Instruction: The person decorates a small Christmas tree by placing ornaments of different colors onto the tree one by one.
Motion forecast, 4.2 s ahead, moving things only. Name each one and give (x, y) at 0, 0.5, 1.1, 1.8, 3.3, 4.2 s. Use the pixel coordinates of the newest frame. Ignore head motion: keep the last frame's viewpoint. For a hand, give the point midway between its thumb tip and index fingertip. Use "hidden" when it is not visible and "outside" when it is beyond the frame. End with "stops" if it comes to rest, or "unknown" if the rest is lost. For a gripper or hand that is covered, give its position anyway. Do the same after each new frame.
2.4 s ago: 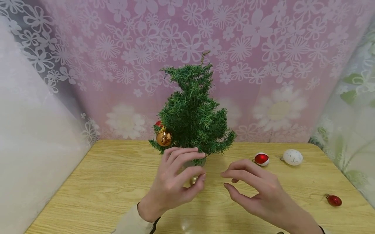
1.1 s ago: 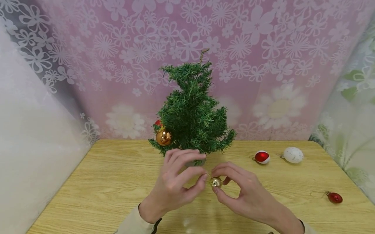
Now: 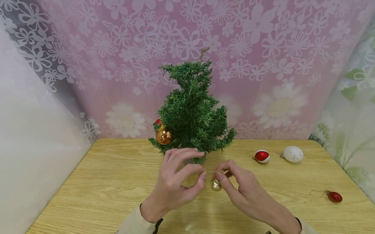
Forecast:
small gold ball ornament: (216, 185) (209, 157) (212, 137) (212, 141) (168, 134) (168, 134)
small green Christmas tree: (193, 115) (193, 115) (193, 115) (193, 115) (191, 117) (186, 117)
left hand: (207, 171) (204, 152) (207, 127) (208, 133) (187, 138) (161, 132)
right hand: (221, 173) (222, 152) (221, 122) (217, 127) (271, 150) (295, 147)

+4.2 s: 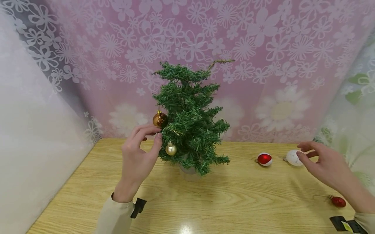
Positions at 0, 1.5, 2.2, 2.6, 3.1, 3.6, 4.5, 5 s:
white speckled ball ornament: (295, 158) (295, 158) (293, 153) (292, 155) (282, 157) (277, 160) (252, 168) (244, 168)
small green Christmas tree: (190, 118) (203, 118) stops
left hand: (165, 133) (173, 123) (169, 122) (168, 139) (188, 158) (199, 166) (219, 174) (220, 174)
right hand: (298, 150) (294, 158) (287, 151) (284, 154) (276, 158) (265, 160) (247, 167) (243, 170)

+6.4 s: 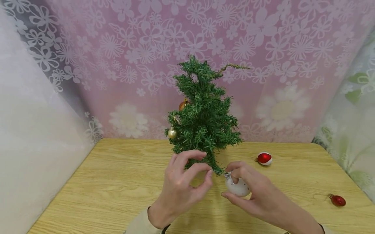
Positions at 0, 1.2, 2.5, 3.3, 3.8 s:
white speckled ball ornament: (238, 184) (235, 177) (216, 177) (219, 148) (215, 128)
left hand: (214, 170) (216, 173) (215, 163) (215, 132) (210, 108)
right hand: (230, 187) (226, 175) (232, 164) (236, 131) (229, 105)

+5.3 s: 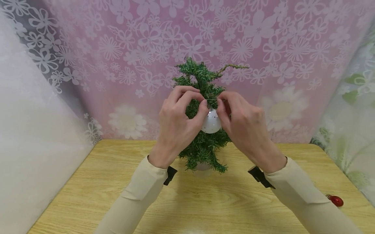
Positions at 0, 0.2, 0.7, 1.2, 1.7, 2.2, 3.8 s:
white speckled ball ornament: (211, 121) (212, 118) (212, 122) (214, 123) (172, 120) stops
left hand: (208, 101) (209, 97) (209, 102) (209, 113) (218, 148) (210, 149) (186, 148)
right hand: (224, 101) (223, 97) (221, 100) (225, 107) (251, 132) (268, 142) (301, 155)

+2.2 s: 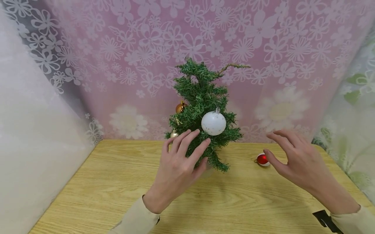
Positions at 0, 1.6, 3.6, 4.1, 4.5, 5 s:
small dark red ball ornament: (336, 201) (336, 201) hidden (288, 182) (280, 181) (273, 176)
left hand: (211, 149) (187, 148) (167, 131) (168, 131) (166, 133) (164, 141)
right hand: (269, 142) (302, 155) unknown

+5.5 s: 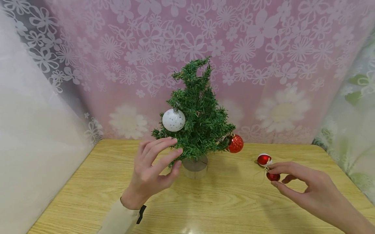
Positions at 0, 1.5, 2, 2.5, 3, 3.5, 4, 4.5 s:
small dark red ball ornament: (273, 175) (270, 176) (266, 172) (257, 172) (246, 173) (238, 179) (238, 183) (248, 189)
left hand: (184, 155) (186, 144) (194, 158) (212, 171) (222, 176) (225, 179) (215, 178) (214, 178)
right hand: (275, 180) (270, 181) (268, 179) (260, 177) (249, 180) (241, 186) (238, 186) (238, 192)

